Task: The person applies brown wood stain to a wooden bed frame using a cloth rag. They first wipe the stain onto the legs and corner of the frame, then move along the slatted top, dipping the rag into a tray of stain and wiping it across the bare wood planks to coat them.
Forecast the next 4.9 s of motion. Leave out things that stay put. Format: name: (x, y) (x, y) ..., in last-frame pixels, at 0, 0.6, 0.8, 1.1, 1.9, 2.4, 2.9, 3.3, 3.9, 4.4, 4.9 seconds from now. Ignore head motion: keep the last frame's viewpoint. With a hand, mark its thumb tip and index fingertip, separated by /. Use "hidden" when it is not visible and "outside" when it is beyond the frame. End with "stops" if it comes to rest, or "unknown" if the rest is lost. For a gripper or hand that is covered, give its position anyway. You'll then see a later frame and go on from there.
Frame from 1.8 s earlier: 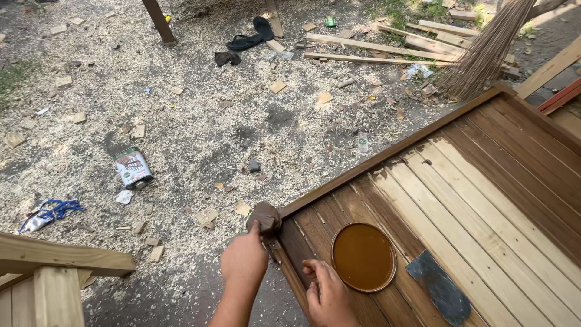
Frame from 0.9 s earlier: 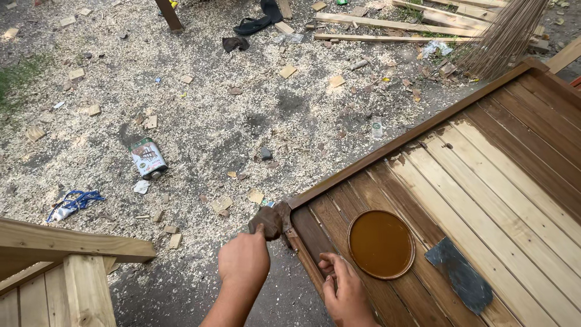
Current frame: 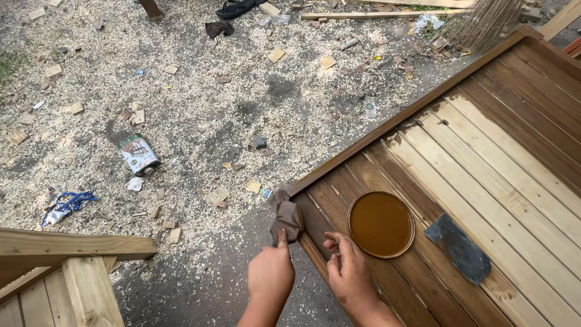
brown stain-soaked cloth rag: (287, 221) (283, 200) (290, 219) (317, 269) outside (300, 268) (296, 232) (347, 304) outside (329, 269) outside
left hand: (280, 260)/(281, 230) (264, 229)/(276, 209) (273, 253)/(286, 227) (299, 312)/(309, 279) outside (269, 293)/(291, 267) (279, 254)/(289, 236) outside/(337, 307) outside (305, 286)/(318, 266) outside
right hand: (334, 257)/(329, 235) (366, 286)/(367, 263) (369, 299)/(368, 274) outside/(388, 318) outside outside outside outside outside outside outside

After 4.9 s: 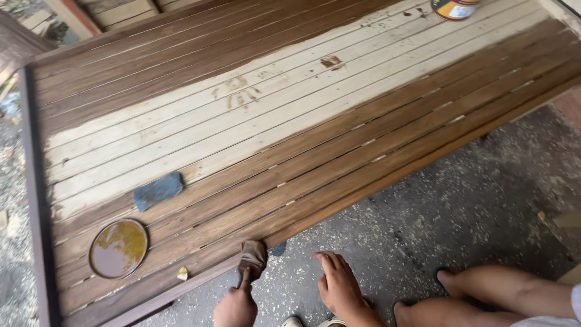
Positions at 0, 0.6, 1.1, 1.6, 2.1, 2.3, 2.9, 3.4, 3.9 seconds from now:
brown stain-soaked cloth rag: (252, 258) (347, 207) (410, 172) (329, 212) (264, 233) (292, 231) (293, 223) (360, 193) (379, 188)
left hand: (246, 292)/(246, 265) (339, 235)/(337, 232) (404, 192)/(400, 193) (319, 233)/(317, 233) (235, 252)/(250, 240) (259, 247)/(274, 228) (270, 225)/(259, 222) (340, 194)/(339, 189) (361, 195)/(353, 197)
right hand: (325, 276)/(317, 255) (390, 253)/(388, 231) (424, 238)/(424, 218) (391, 257)/(394, 237) (331, 293)/(336, 271) (331, 301)/(337, 281) (357, 285)/(361, 264) (380, 273)/(382, 254) (379, 266)/(383, 247)

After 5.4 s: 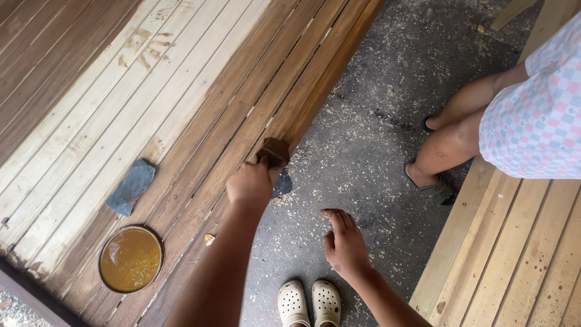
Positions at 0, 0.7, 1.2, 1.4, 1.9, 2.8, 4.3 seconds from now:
brown stain-soaked cloth rag: (273, 153) (213, 254) (182, 313) outside (144, 265) (141, 261) (164, 244)
left hand: (262, 177)/(257, 181) (204, 280)/(203, 280) (168, 323)/(171, 322) outside (136, 290)/(143, 281) (130, 290)/(128, 282) (158, 263)/(162, 254)
right hand: (332, 232)/(326, 213) (294, 251)/(288, 229) (254, 289)/(245, 267) (244, 305)/(232, 283) (252, 308)/(245, 285) (278, 313)/(275, 289) (389, 183)/(400, 155)

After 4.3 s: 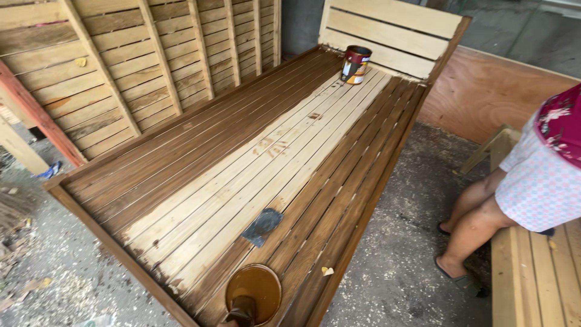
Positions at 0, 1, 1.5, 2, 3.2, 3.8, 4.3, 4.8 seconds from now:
brown stain-soaked cloth rag: (241, 309) (251, 307) (261, 288) (259, 240) (161, 272) (211, 199) (187, 225) (173, 220)
round metal stain tray: (253, 293) (253, 293) (259, 256) (265, 240) stops
left hand: outside/(235, 322) outside/(240, 323) (251, 304)/(253, 299) (239, 256)/(244, 249) (149, 283)/(153, 270) (198, 212)/(192, 216) (170, 241)/(165, 246) (134, 242)/(161, 223)
right hand: (456, 236)/(456, 220) (418, 221)/(423, 210) (318, 288)/(321, 278) (275, 306)/(281, 299) (165, 279)/(211, 249) (168, 295)/(209, 261) (161, 299)/(210, 257) (174, 278)/(217, 245)

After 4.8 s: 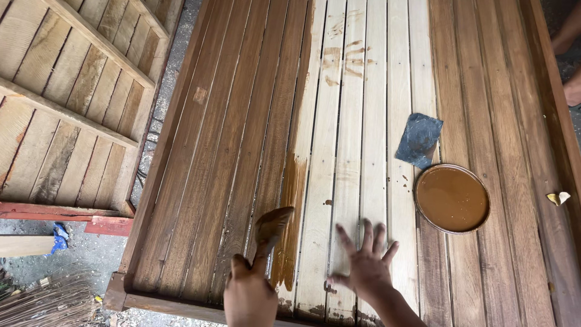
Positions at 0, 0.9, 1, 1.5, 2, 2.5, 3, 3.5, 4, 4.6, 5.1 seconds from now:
brown stain-soaked cloth rag: (272, 226) (297, 213) (301, 188) (292, 148) (309, 187) (301, 225) (311, 173) (300, 256) (297, 236) (293, 274) (288, 261)
left hand: (253, 280)/(262, 239) (304, 250)/(288, 244) (311, 222)/(293, 219) (287, 184)/(275, 158) (310, 232)/(302, 210) (299, 277)/(294, 244) (317, 205)/(311, 210) (300, 305)/(290, 270) (295, 278)/(289, 282) (280, 307)/(277, 306) (277, 264)/(266, 270)
right hand: (327, 283)/(342, 220) (333, 295)/(350, 221) (332, 296)/(350, 222) (329, 297)/(347, 223) (330, 295)/(348, 221) (331, 295)/(348, 221) (330, 291)/(349, 217) (332, 278)/(350, 209) (340, 284)/(353, 238) (343, 289)/(345, 242) (346, 291)/(342, 245)

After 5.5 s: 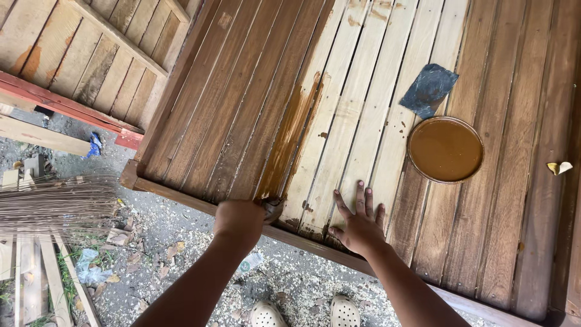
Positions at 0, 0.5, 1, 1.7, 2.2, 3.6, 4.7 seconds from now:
brown stain-soaked cloth rag: (270, 209) (275, 210) (278, 203) (271, 213) (264, 214) (288, 165) (301, 130)
left hand: (252, 218)/(246, 225) (253, 212)/(245, 216) (258, 210)/(247, 212) (243, 213)/(236, 215) (236, 215)/(253, 203) (271, 184)/(259, 188) (290, 154)/(287, 159)
right hand: (328, 228)/(335, 190) (330, 229)/(337, 190) (334, 230)/(340, 191) (331, 221)/(347, 186) (305, 213)/(329, 171) (306, 238)/(329, 178) (308, 197)/(337, 168)

